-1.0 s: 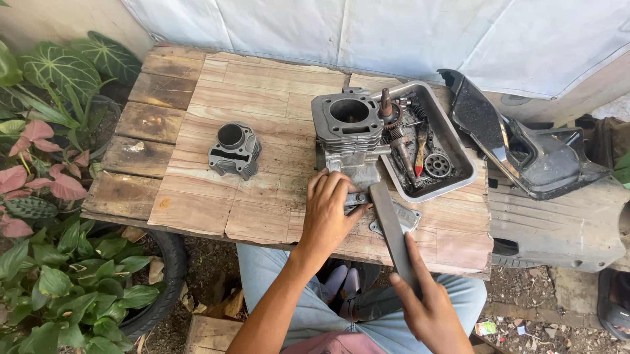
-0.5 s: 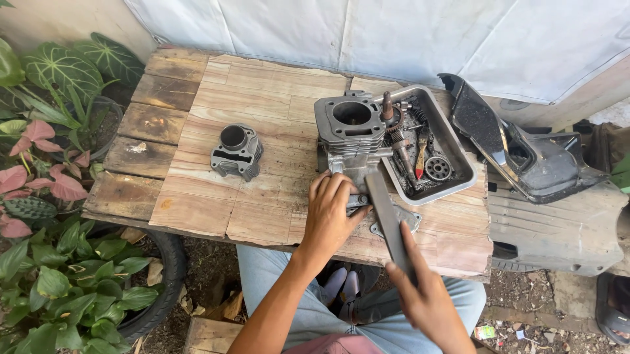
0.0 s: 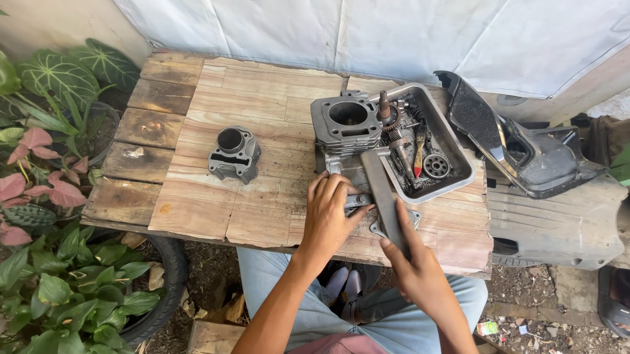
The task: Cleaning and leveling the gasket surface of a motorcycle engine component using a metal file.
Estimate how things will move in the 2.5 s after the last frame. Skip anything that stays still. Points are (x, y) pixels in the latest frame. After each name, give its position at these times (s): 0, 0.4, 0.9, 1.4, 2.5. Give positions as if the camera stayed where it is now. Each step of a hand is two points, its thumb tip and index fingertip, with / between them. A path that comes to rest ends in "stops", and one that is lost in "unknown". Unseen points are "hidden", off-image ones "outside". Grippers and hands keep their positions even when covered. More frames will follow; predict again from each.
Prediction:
flat metal file: (385, 203) (396, 205) (412, 234) (385, 200) (385, 189)
left hand: (369, 208)/(354, 196) (368, 208)/(355, 196) (372, 209)/(358, 193) (372, 207)/(340, 180) (371, 207)/(333, 163)
right hand: (385, 245)/(399, 201) (394, 248)/(410, 206) (410, 274)/(423, 232) (403, 229)/(401, 195) (404, 211)/(397, 185)

